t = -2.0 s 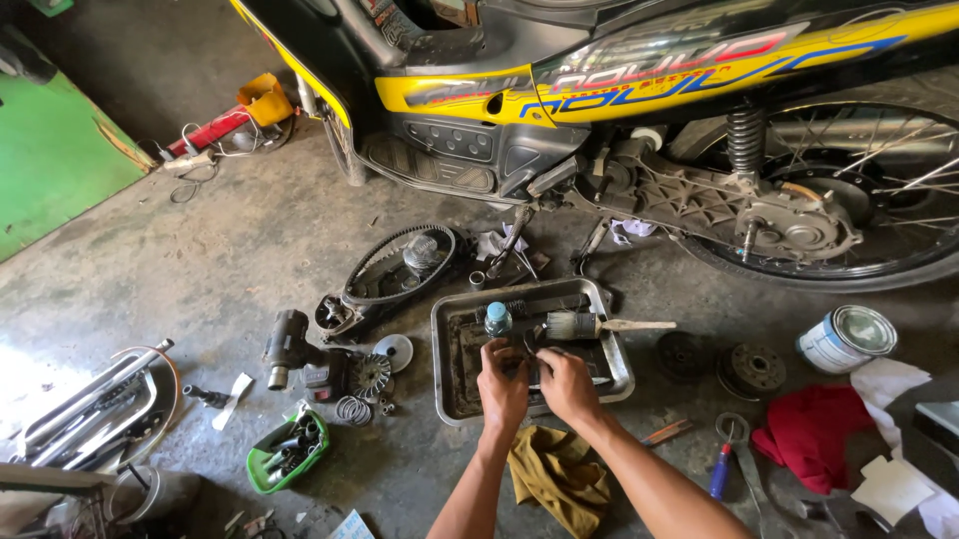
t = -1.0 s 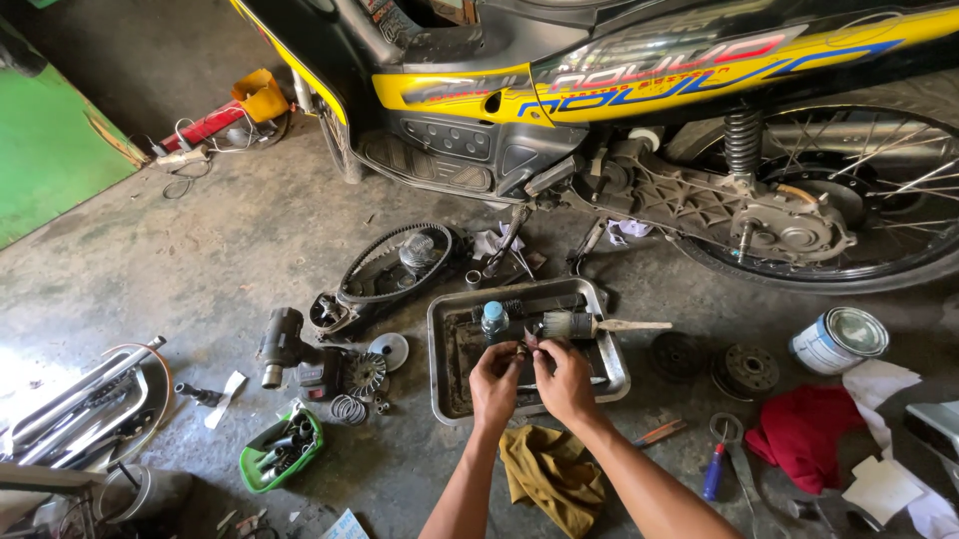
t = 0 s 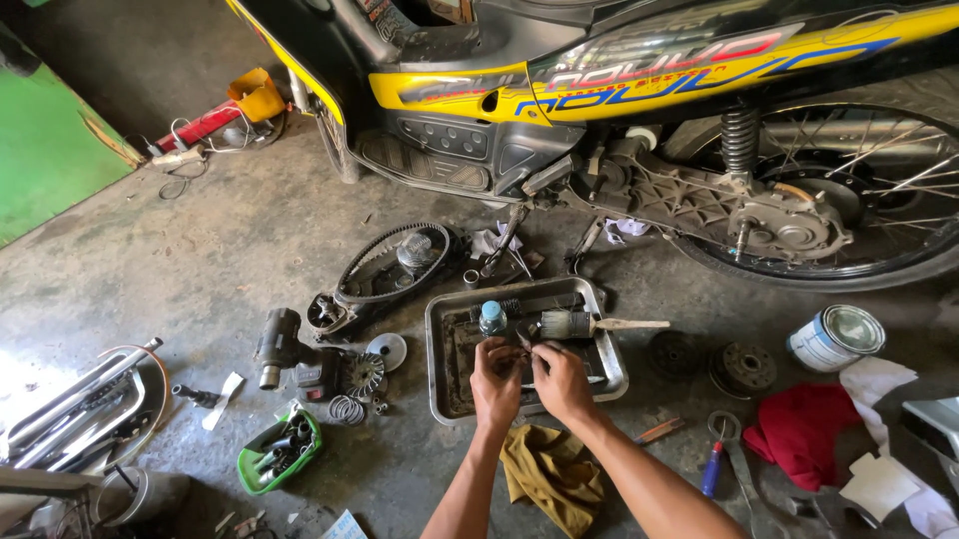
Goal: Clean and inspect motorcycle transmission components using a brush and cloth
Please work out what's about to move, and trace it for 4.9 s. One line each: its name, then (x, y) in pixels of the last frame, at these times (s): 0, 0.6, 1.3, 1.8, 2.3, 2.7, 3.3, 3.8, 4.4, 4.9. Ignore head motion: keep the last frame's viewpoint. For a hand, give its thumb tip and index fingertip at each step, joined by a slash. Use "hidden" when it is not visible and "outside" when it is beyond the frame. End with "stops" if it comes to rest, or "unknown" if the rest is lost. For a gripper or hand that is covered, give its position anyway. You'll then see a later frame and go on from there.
dark piece of sandpaper: (530, 349) (529, 351) (531, 354) (540, 347) (549, 341) (548, 340) (543, 339) (541, 338) (539, 356) (545, 343)
right hand: (534, 355)/(526, 359) (532, 361)/(527, 364) (534, 365)/(525, 367) (543, 362)/(536, 356) (540, 353)/(543, 344) (544, 352)/(547, 334) (539, 344)/(536, 336) (548, 329)/(550, 325) (537, 357)/(541, 344) (543, 353)/(544, 339)

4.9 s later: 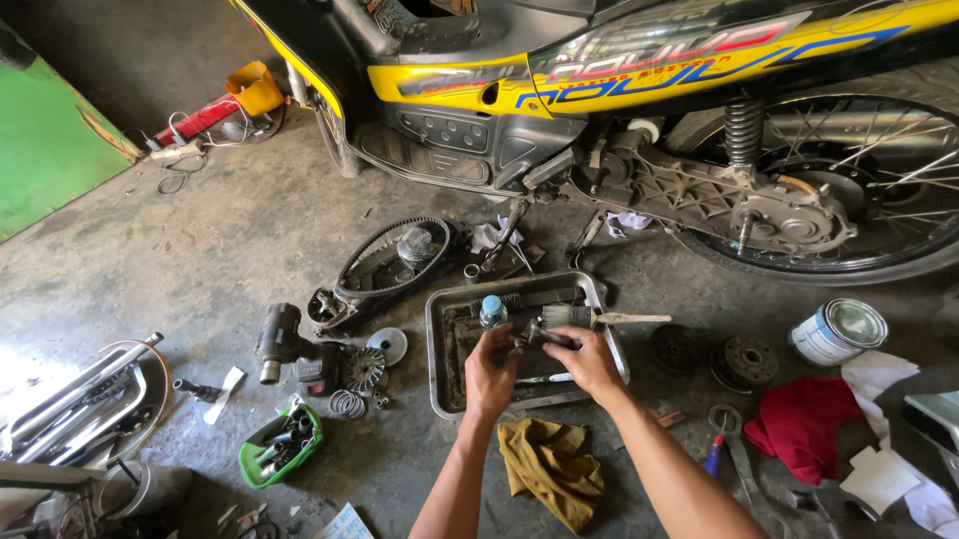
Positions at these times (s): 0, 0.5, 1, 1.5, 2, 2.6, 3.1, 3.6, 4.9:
right hand: (543, 348)/(544, 334) (536, 359)/(514, 338) (536, 371)/(519, 340) (534, 365)/(521, 348) (525, 356)/(523, 337) (531, 361)/(520, 349) (527, 358)/(516, 349) (531, 360)/(517, 349) (537, 358)/(527, 349)

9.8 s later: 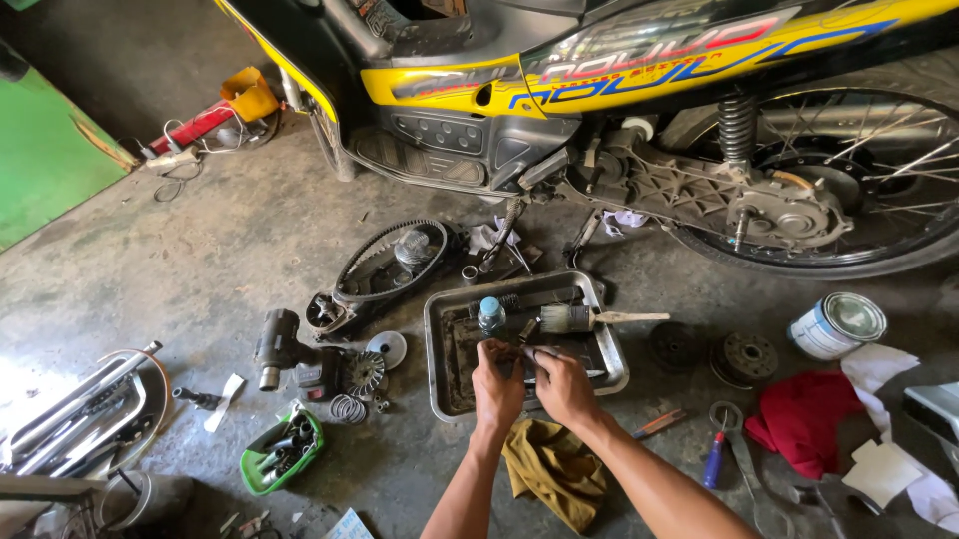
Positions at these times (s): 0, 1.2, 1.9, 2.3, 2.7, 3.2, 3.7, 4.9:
left hand: (520, 363)/(504, 349) (521, 365)/(506, 351) (522, 365)/(509, 352) (519, 362)/(505, 351) (521, 362)/(508, 354) (521, 355)/(521, 337) (528, 358)/(521, 351) (524, 362)/(521, 350)

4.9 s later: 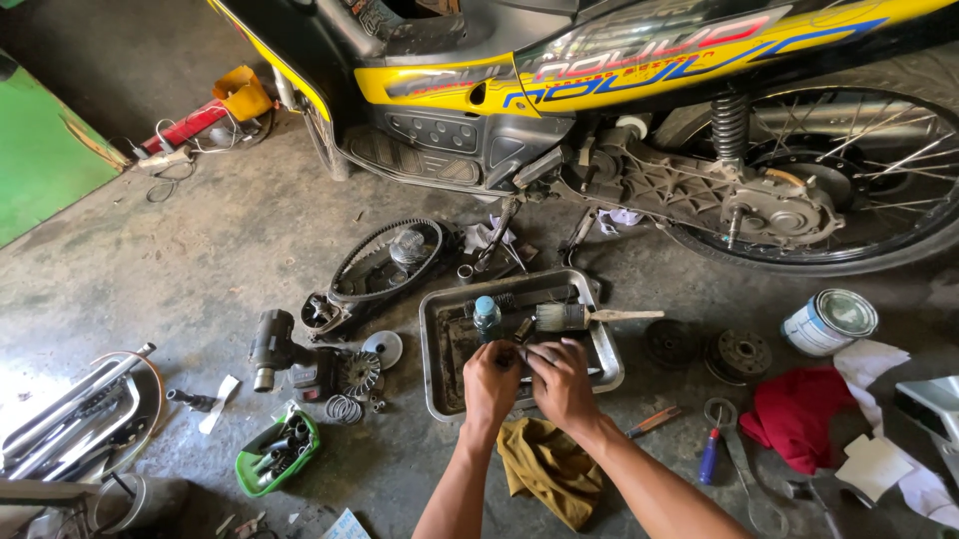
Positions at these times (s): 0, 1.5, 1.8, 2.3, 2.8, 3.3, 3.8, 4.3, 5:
small metal bushing: (512, 356) (487, 350) (478, 347) (480, 357) (479, 359) (490, 354) (492, 344) (486, 346) (485, 350)
plastic bottle with blue cap: (487, 316) (495, 319) (499, 321) (510, 336) (515, 344) (519, 348) (524, 352) (517, 348) (516, 347)
left hand: (519, 361)/(515, 348) (485, 355)/(485, 343) (471, 351)/(474, 337) (475, 344)/(474, 337) (474, 336)/(473, 330) (486, 338)/(480, 329) (491, 339)/(481, 325) (484, 341)/(478, 329) (481, 338)/(478, 328)
right hand: (534, 365)/(519, 357) (496, 340)/(512, 296) (485, 341)/(504, 312) (522, 358)/(508, 318) (530, 360)/(514, 327) (528, 364)/(517, 331) (536, 366)/(532, 336) (525, 365)/(520, 335) (522, 363)/(518, 333)

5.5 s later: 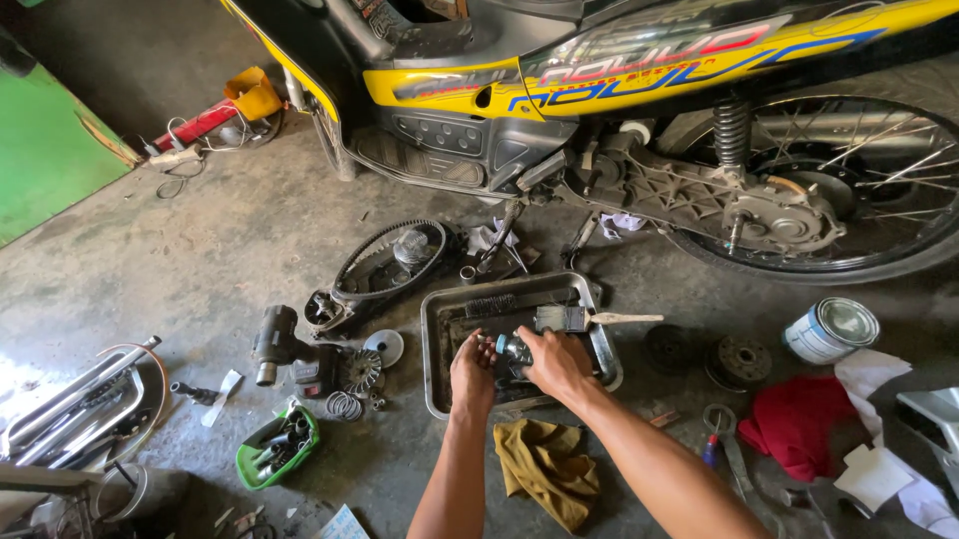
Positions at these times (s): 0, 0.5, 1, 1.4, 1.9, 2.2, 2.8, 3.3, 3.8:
plastic bottle with blue cap: (517, 349) (522, 347) (524, 345) (522, 344) (527, 317) (527, 306) (520, 310) stops
mustard yellow cloth: (545, 469) (545, 469) (545, 469) (545, 469) (545, 469) (545, 469) (545, 469) (534, 481) (519, 435)
left hand: (472, 334)/(478, 328) (481, 345)/(477, 328) (496, 352)/(485, 333) (493, 356)/(490, 344) (489, 354)/(484, 341) (491, 354)/(485, 344) (486, 359)/(483, 342) (486, 360)/(483, 345) (490, 349)/(485, 336)
right hand: (525, 370)/(518, 340) (531, 368)/(524, 339) (533, 363)/(525, 337) (531, 363)/(521, 334) (513, 330)/(529, 297) (511, 323)/(531, 297) (500, 418)/(507, 424) (536, 476)/(539, 468) (512, 386)/(529, 391)

